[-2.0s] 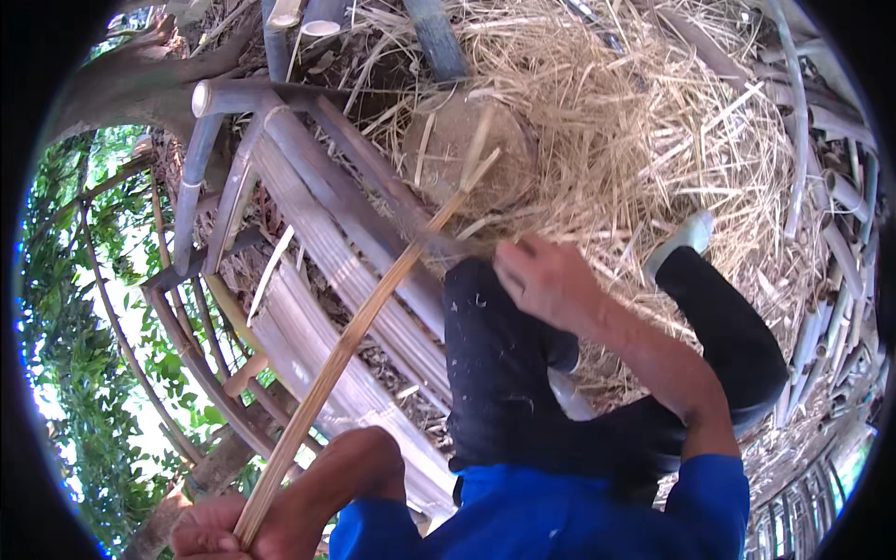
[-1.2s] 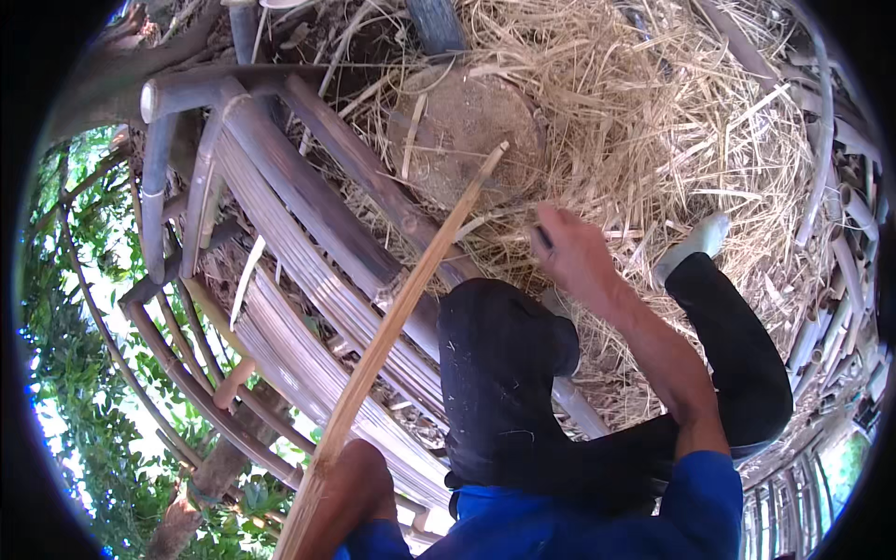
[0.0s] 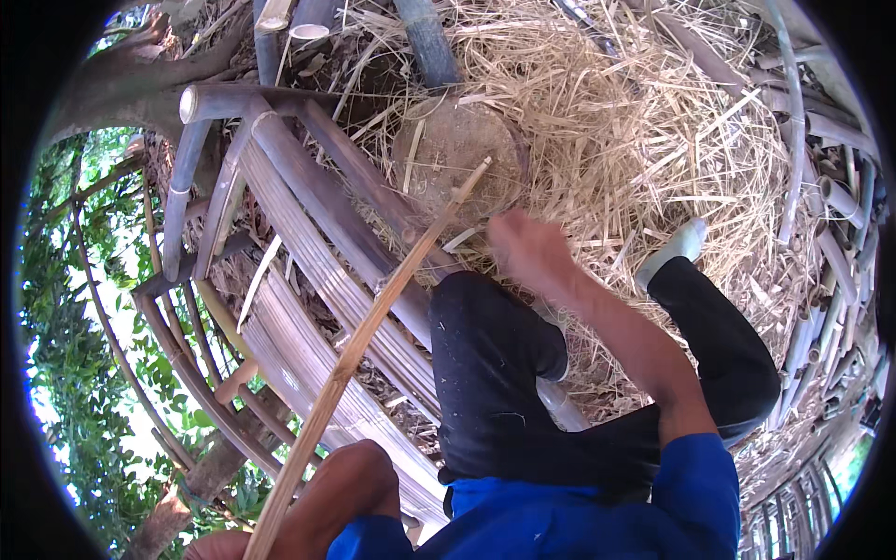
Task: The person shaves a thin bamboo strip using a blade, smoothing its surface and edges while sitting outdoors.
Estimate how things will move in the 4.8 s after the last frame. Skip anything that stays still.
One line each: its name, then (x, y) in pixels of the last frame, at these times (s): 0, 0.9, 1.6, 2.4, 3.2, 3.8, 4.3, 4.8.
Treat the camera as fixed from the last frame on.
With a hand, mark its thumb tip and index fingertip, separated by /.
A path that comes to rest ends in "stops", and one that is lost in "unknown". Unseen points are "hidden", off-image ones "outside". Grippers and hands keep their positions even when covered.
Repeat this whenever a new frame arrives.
long thin bamboo strip: (353, 353) (357, 344) (394, 330) (393, 327) (387, 332) (263, 491) (306, 512) (306, 491)
machete with black handle: (455, 224) (509, 182) (490, 179) (445, 202) (487, 194) (437, 299) (320, 433) (344, 385)
right hand: (495, 233)/(501, 224) (545, 220)/(558, 206) (511, 201)/(526, 182) (500, 225)/(515, 203) (514, 213)/(530, 199) (493, 321)/(504, 304) (434, 466)/(429, 457) (437, 438)/(439, 430)

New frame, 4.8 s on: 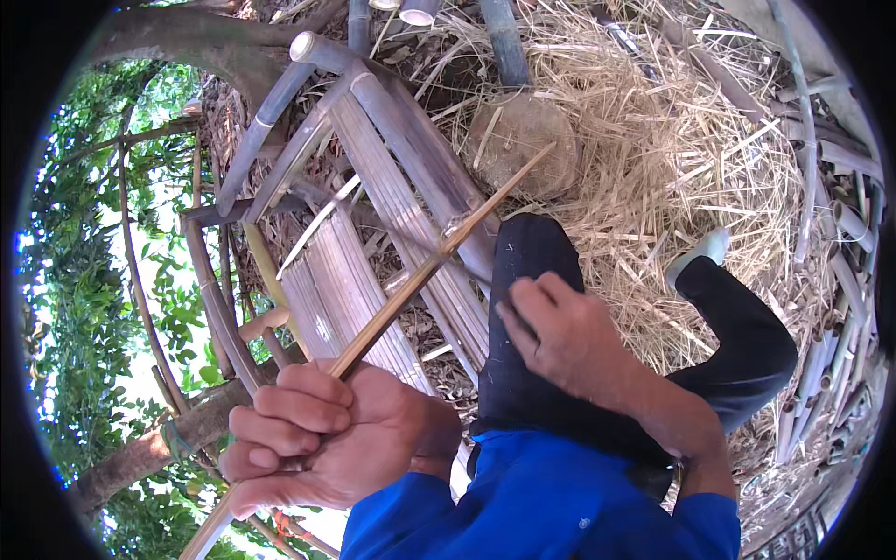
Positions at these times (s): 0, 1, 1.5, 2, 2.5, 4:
long thin bamboo strip: (388, 311) (393, 258) (400, 250) (367, 291) (399, 316) (406, 271)
machete with black handle: (434, 255) (501, 201) (549, 180) (515, 217) (369, 356) (542, 199)
left hand: (246, 516)/(273, 458) (183, 449)/(229, 421) (165, 430)/(206, 409) (199, 498)/(227, 450) (266, 525)/(266, 461) (193, 474)/(241, 440)
right hand: (509, 324)/(514, 311) (550, 220)/(556, 211) (580, 209)/(584, 197) (558, 238)/(568, 227) (507, 355)/(504, 337) (564, 229)/(568, 221)

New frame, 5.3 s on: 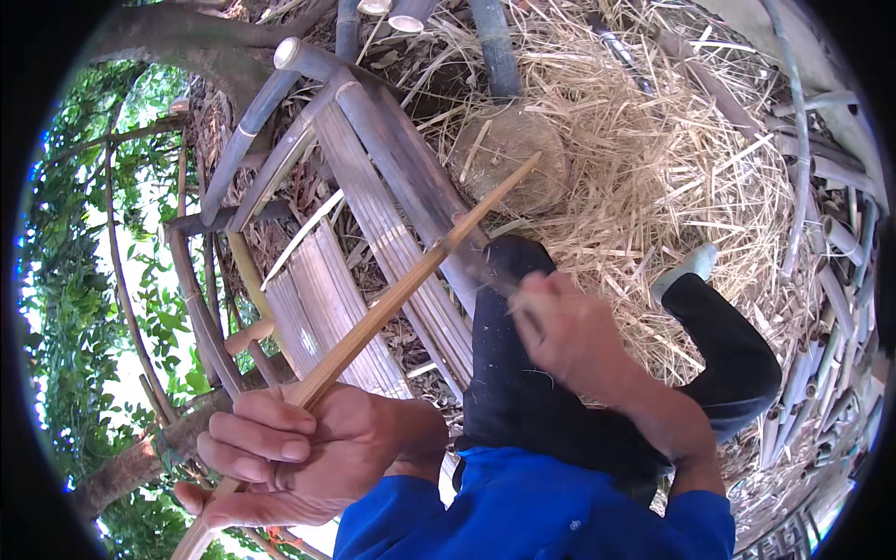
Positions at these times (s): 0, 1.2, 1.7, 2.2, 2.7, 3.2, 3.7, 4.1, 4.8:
long thin bamboo strip: (367, 329) (372, 362) (391, 323) (372, 301) outside (417, 67) (609, 209) (597, 237) (607, 240)
machete with black handle: (473, 266) (395, 315) (469, 219) (600, 209) (676, 121) (700, 116) (545, 311) (715, 143) (540, 333)
left hand: (222, 528)/(174, 467) outside/(267, 513) (243, 552)/(256, 507) (206, 525)/(220, 472) (458, 60)/(459, 40) (437, 279)/(444, 232) (527, 376)/(543, 348) (503, 395)/(513, 372) (525, 364)/(537, 342)
right hand: (523, 311)/(527, 295) (509, 345)/(515, 332) (534, 256)/(540, 246) (603, 243)/(609, 237) (686, 201)/(697, 208) (711, 255)/(723, 249) (609, 378)/(686, 335) (736, 274)/(750, 238) (569, 374)/(626, 351)

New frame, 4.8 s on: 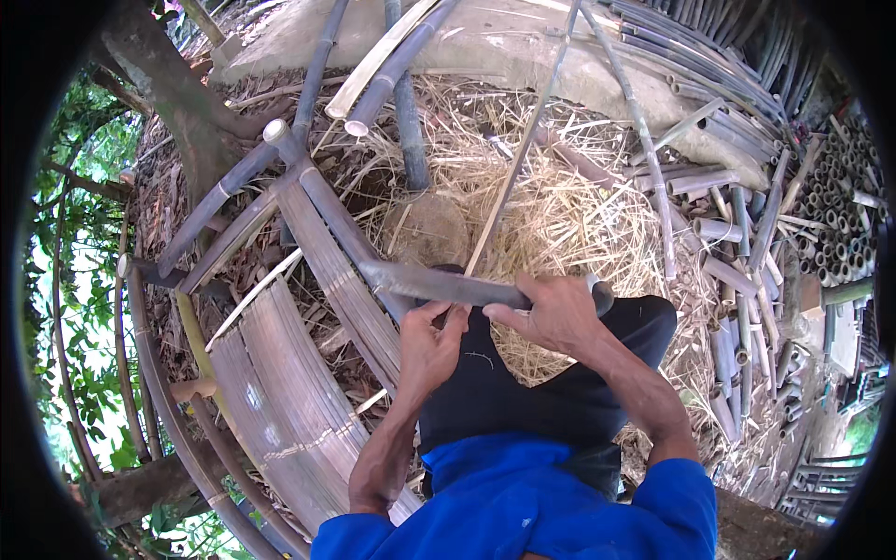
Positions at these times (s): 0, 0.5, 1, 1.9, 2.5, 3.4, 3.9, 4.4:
long thin bamboo strip: (496, 213) (493, 234) (506, 237) (504, 240) (499, 239) (498, 233) (488, 271) (474, 265)
machete with black handle: (469, 290) (500, 265) (588, 144) (483, 300) (511, 271) (469, 323) (559, 185) (495, 249)
left hand: (463, 309)/(468, 300) (459, 330)/(460, 316) (442, 375)/(443, 362) (461, 341)/(460, 324) (461, 354)/(465, 345) (461, 350)/(458, 332) (453, 364)/(454, 336) (450, 356)/(456, 331)
right hand: (496, 309)/(531, 293) (513, 294)/(548, 291) (593, 176)/(613, 200) (504, 322)/(527, 303) (520, 305)/(542, 292) (496, 332)/(516, 311) (570, 204)/(583, 222) (518, 278)/(539, 276)

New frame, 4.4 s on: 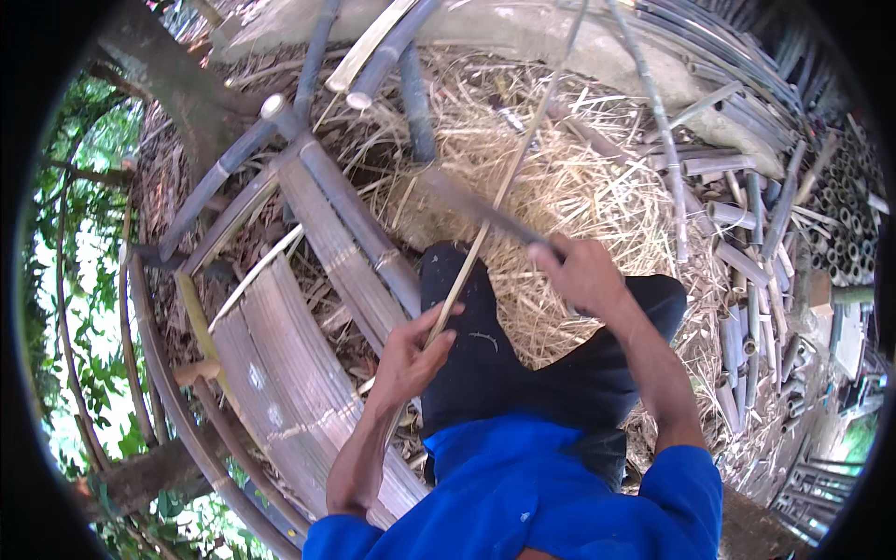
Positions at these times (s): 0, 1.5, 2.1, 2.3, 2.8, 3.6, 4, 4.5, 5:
long thin bamboo strip: (480, 241) (476, 261) (481, 248) (491, 251) (537, 298) (487, 247) (488, 262) (493, 258) (520, 300)
machete with black handle: (504, 224) (501, 237) (490, 274) (528, 242) (678, 149) (494, 283) (522, 255) (537, 243) (644, 162)
left hand: (454, 337)/(460, 311) (465, 335)/(469, 310) (449, 371)/(451, 349) (443, 382)/(446, 365) (425, 453)/(430, 432) (461, 336)/(462, 321) (454, 364)/(456, 347) (430, 379)/(433, 371) (422, 450)/(428, 439)
right hand: (527, 256)/(550, 253) (514, 278)/(538, 273) (516, 283)/(541, 284) (537, 260)/(553, 259) (663, 154)/(670, 165) (520, 301)/(548, 293) (540, 272)/(566, 279) (550, 262)/(571, 268) (648, 182)/(656, 197)

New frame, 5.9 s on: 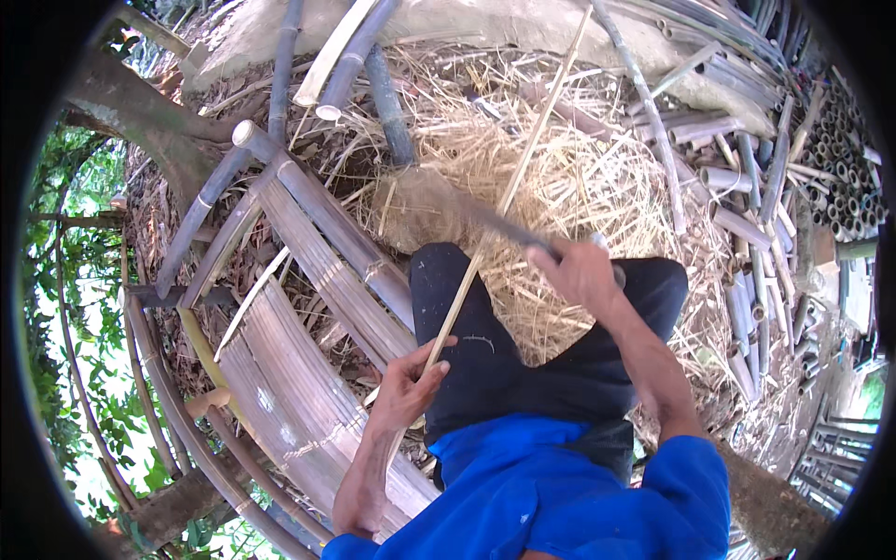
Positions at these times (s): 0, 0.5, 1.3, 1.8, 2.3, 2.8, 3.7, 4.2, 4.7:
long thin bamboo strip: (473, 269) (478, 262) (470, 259) (475, 273) (429, 342) (297, 331) (334, 278) (381, 246) (391, 245)
machete with black handle: (515, 234) (588, 153) (502, 228) (534, 193) (627, 143) (545, 211) (478, 237) (440, 227) (426, 245)
left hand: (448, 364)/(453, 342) (418, 417)/(421, 399) (455, 345)/(458, 318) (426, 405)/(430, 380) (350, 432)/(354, 404) (247, 385)/(229, 393) (181, 430)/(228, 335) (255, 365)/(310, 292) (268, 345)/(329, 279)
right hand: (524, 262)/(546, 260) (595, 170)/(609, 180) (515, 256)/(548, 249) (548, 213)/(575, 216) (605, 143)/(601, 154) (519, 201)/(517, 211) (503, 273)/(496, 250) (455, 245)/(465, 224) (443, 257)/(451, 244)

